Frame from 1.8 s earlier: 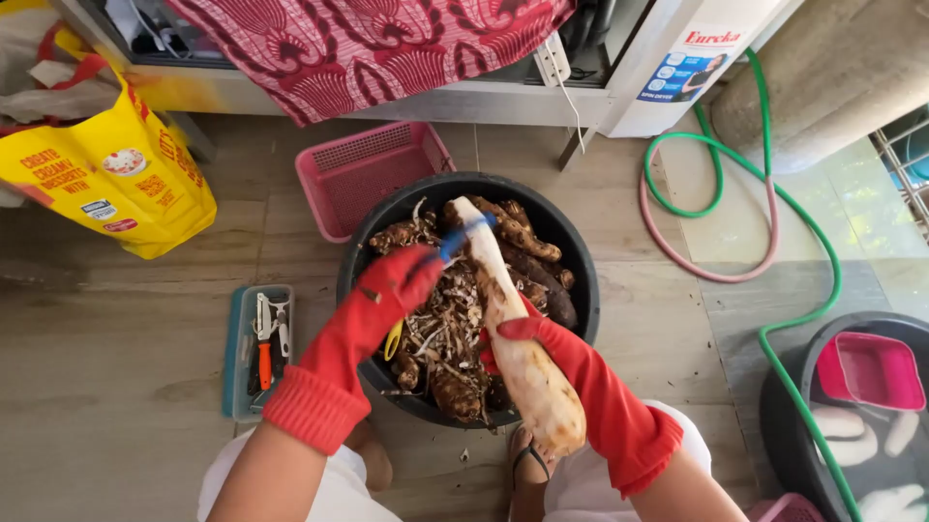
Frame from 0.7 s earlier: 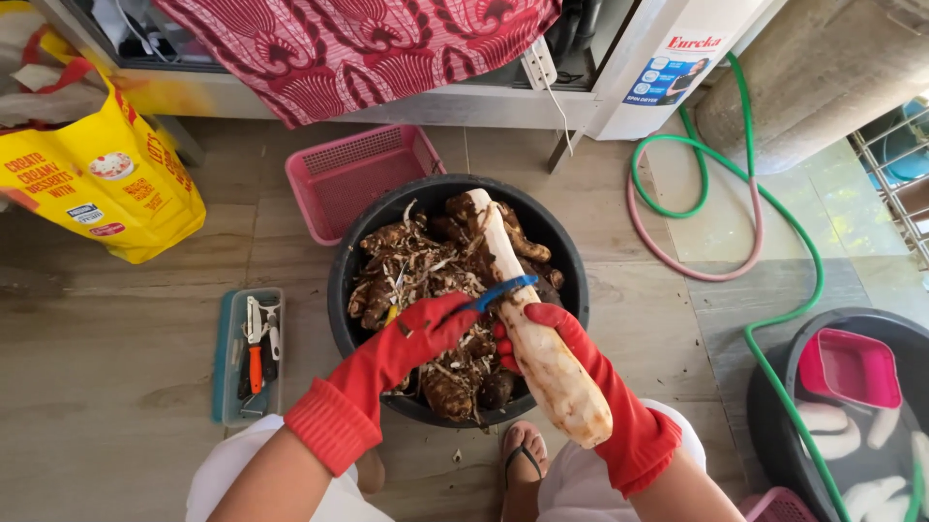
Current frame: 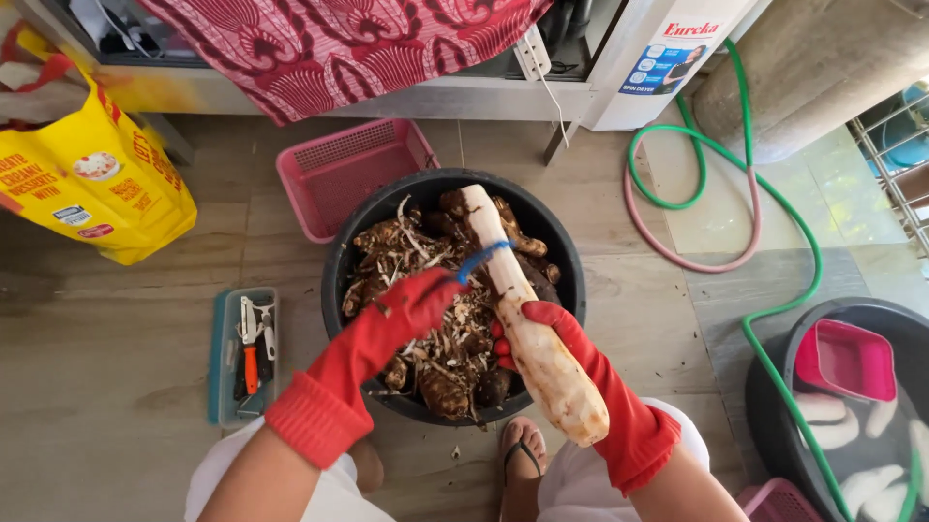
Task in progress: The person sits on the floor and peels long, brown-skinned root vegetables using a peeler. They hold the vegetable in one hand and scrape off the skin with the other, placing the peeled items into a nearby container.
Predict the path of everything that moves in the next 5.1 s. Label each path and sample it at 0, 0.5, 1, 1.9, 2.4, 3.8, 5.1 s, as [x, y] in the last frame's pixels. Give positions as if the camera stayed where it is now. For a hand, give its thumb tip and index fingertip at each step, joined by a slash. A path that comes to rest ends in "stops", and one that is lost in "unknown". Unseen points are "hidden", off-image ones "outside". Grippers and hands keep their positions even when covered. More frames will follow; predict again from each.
long peeled root vegetable: [525, 315] [532, 319] [530, 334] [539, 329] [514, 338] [507, 323] [503, 332]
blue peeler: [470, 265] [468, 259] [433, 223] [459, 235] [428, 245] [486, 319] [451, 259]
left hand: [453, 292]/[461, 301] [460, 291]/[460, 299] [425, 255]/[427, 273] [437, 253]/[450, 252] [447, 243]/[449, 267] [470, 334]/[460, 337] [442, 295]/[439, 282]
right hand: [521, 307]/[495, 316] [539, 313]/[495, 317] [536, 321]/[498, 333] [545, 314]/[503, 321] [527, 328]/[506, 314] [479, 347]/[496, 299] [528, 299]/[483, 344]

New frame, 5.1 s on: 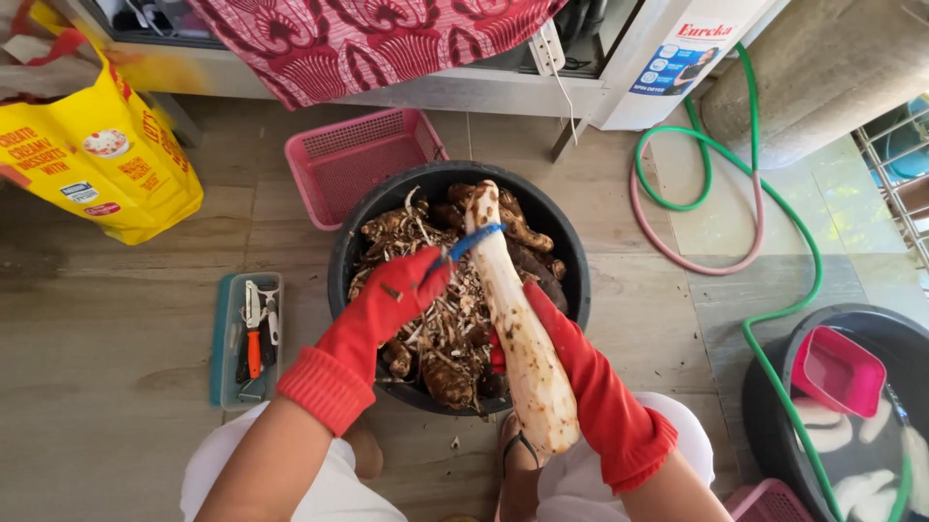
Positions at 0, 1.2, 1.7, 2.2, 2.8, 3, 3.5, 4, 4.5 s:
long peeled root vegetable: [515, 319] [490, 336] [489, 332] [485, 332] [484, 300] [502, 294] [501, 299] [510, 298] [501, 311]
blue peeler: [464, 245] [423, 211] [421, 214] [416, 219] [458, 198] [478, 218] [434, 202] [440, 210] [439, 215]
left hand: [454, 280]/[451, 268] [415, 238]/[403, 235] [418, 239]/[406, 236] [415, 238]/[402, 234] [484, 236]/[458, 213] [467, 251]/[465, 222] [433, 229]/[427, 216] [438, 242]/[429, 232] [443, 238]/[435, 230]
right hand: [543, 286]/[494, 330] [480, 358]/[478, 299] [473, 367]/[482, 299] [470, 370]/[482, 297] [450, 330]/[479, 284] [466, 311]/[480, 285] [473, 324]/[488, 299] [477, 322]/[488, 304] [479, 334]/[471, 316]

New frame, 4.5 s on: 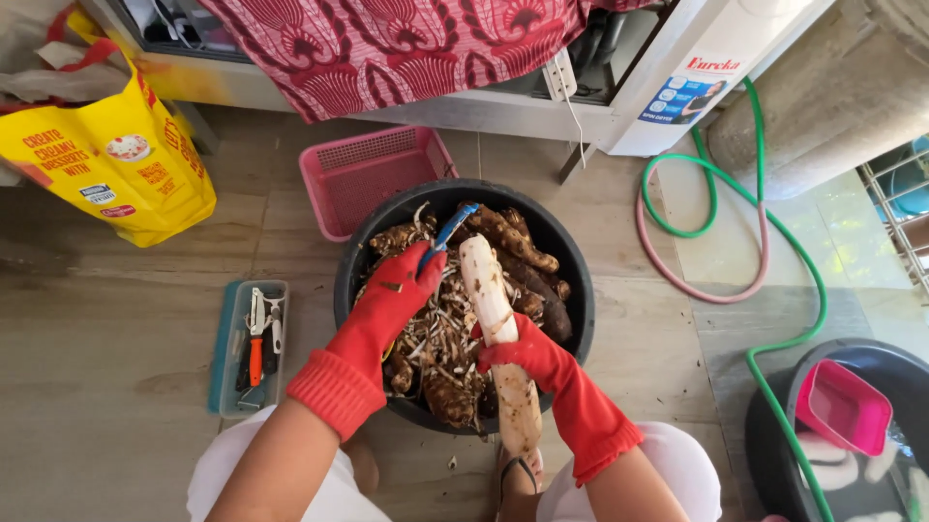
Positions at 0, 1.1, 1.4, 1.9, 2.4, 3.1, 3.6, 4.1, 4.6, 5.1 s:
long peeled root vegetable: [501, 334] [498, 325] [492, 344] [466, 361] [476, 323] [520, 268] [514, 270] [537, 267] [517, 269] [500, 269]
blue peeler: [443, 236] [428, 345] stops
yellow-handled metal peeler: [396, 328] [396, 328] [396, 328] [396, 328] [396, 328] [405, 317] [409, 313] [432, 259] [441, 231] [458, 264]
left hand: [446, 260]/[439, 251] [516, 350]/[501, 323] [509, 402]/[473, 342] [457, 412]/[490, 385] [496, 333]/[497, 323] [452, 250]/[446, 248] [413, 336]/[402, 324] [418, 289]/[410, 269] [445, 262]/[445, 240] [475, 280]/[477, 232]
right hand: [478, 357]/[471, 338] [488, 289]/[496, 287] [526, 258]/[523, 266] [518, 258]/[495, 261] [496, 307]/[486, 326] [509, 245]/[519, 264] [495, 278]/[511, 253] [524, 258]/[529, 259] [491, 283]/[500, 260] [473, 298]/[494, 243]

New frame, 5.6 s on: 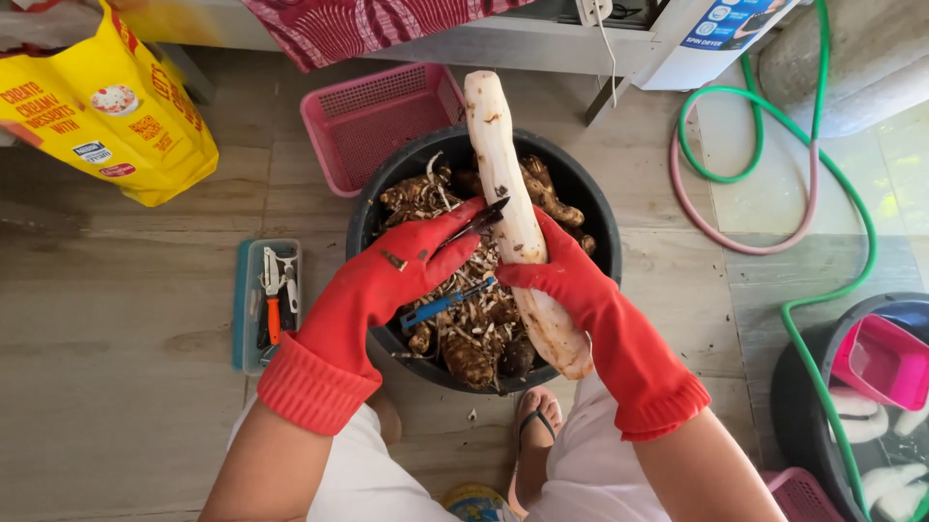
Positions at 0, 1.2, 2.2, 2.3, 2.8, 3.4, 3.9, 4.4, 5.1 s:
long peeled root vegetable: [518, 232] [521, 239] [525, 244] [528, 242] [525, 263] [533, 260] [529, 266] [529, 267] [533, 281]
yellow-handled metal peeler: [467, 229] [487, 204] [479, 190] [493, 179] [463, 200] [479, 198] [487, 182] [479, 184] [466, 182]
left hand: [473, 239]/[486, 200] [496, 224]/[490, 172] [479, 219]/[475, 158] [488, 211]/[484, 158] [469, 218]/[478, 166] [460, 230]/[488, 181] [487, 219]/[485, 159] [474, 216]/[476, 159] [444, 194]/[456, 146]
right hand: [494, 274]/[510, 202] [490, 272]/[508, 209] [517, 279]/[503, 242] [522, 271]/[508, 238] [526, 293]/[499, 260] [536, 290]/[503, 258] [538, 285]/[498, 266] [535, 294]/[489, 259] [563, 305]/[480, 260]

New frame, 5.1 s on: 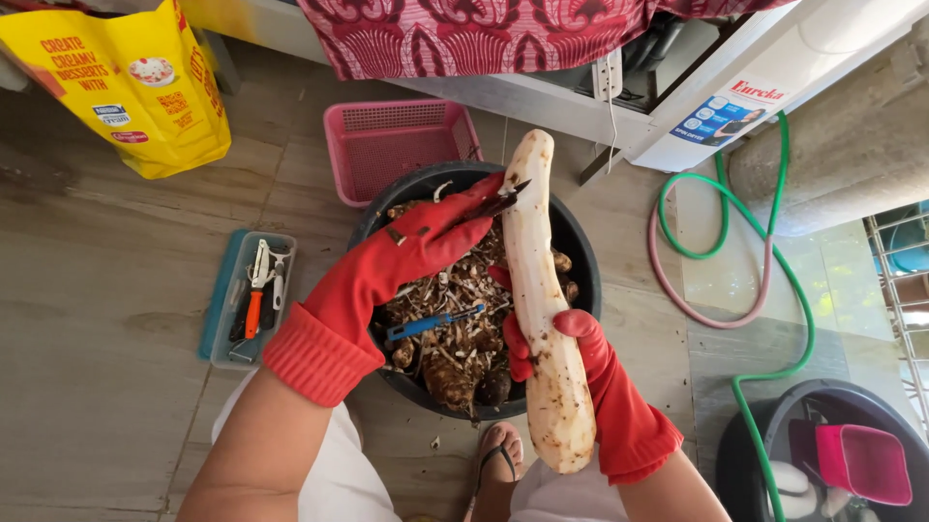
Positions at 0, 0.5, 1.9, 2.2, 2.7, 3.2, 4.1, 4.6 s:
long peeled root vegetable: [540, 302] [535, 314] [516, 282] [517, 286] [513, 279] [517, 277] [564, 254] [575, 242]
yellow-handled metal peeler: [493, 204] [496, 161] [499, 203] [484, 210] [502, 198] [481, 207] [536, 284] [544, 281]
left hand: [479, 209]/[493, 172] [495, 188]/[499, 155] [500, 224]/[486, 175] [488, 224]/[478, 185] [512, 207]/[496, 177] [479, 233]/[480, 183] [531, 302]/[535, 253] [544, 293]/[555, 250]
right hand: [567, 326]/[493, 277] [561, 315]/[484, 304] [480, 305]/[530, 254] [482, 311]/[528, 256] [477, 301]/[526, 249] [479, 306]/[523, 251] [584, 225]/[535, 252] [603, 228]/[556, 228]

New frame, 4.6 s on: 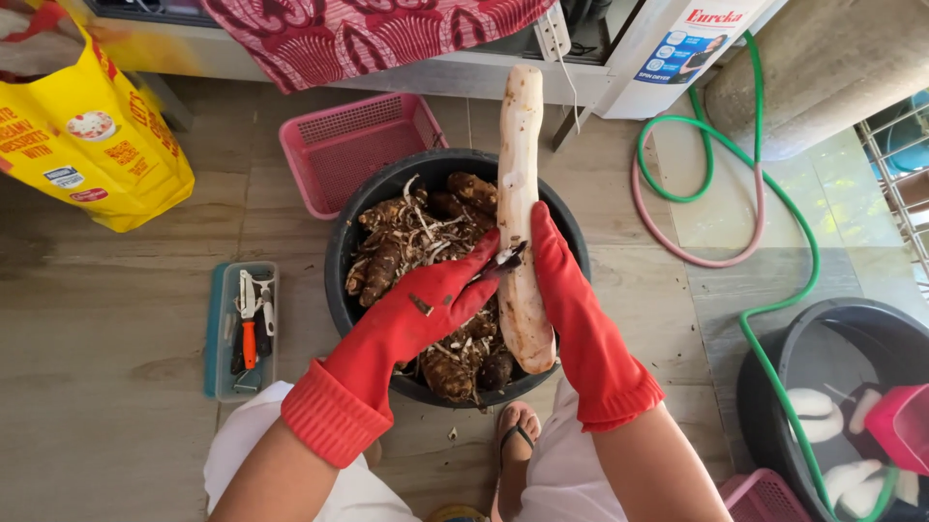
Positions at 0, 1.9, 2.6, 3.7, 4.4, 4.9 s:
long peeled root vegetable: [518, 222] [526, 223] [530, 225] [553, 224] [541, 238] [534, 241]
yellow-handled metal peeler: [496, 267] [505, 271] [516, 260] [525, 298] [521, 295] [525, 271]
left hand: [495, 280]/[504, 233] [506, 278]/[505, 241] [519, 276]/[505, 230] [518, 318]/[515, 259] [516, 318]/[512, 249] [524, 287]/[526, 228]
right hand: [538, 204]/[501, 209] [532, 196]/[509, 215] [532, 200]/[509, 229] [579, 186]/[525, 214] [559, 196]/[523, 222] [544, 200]/[516, 223]

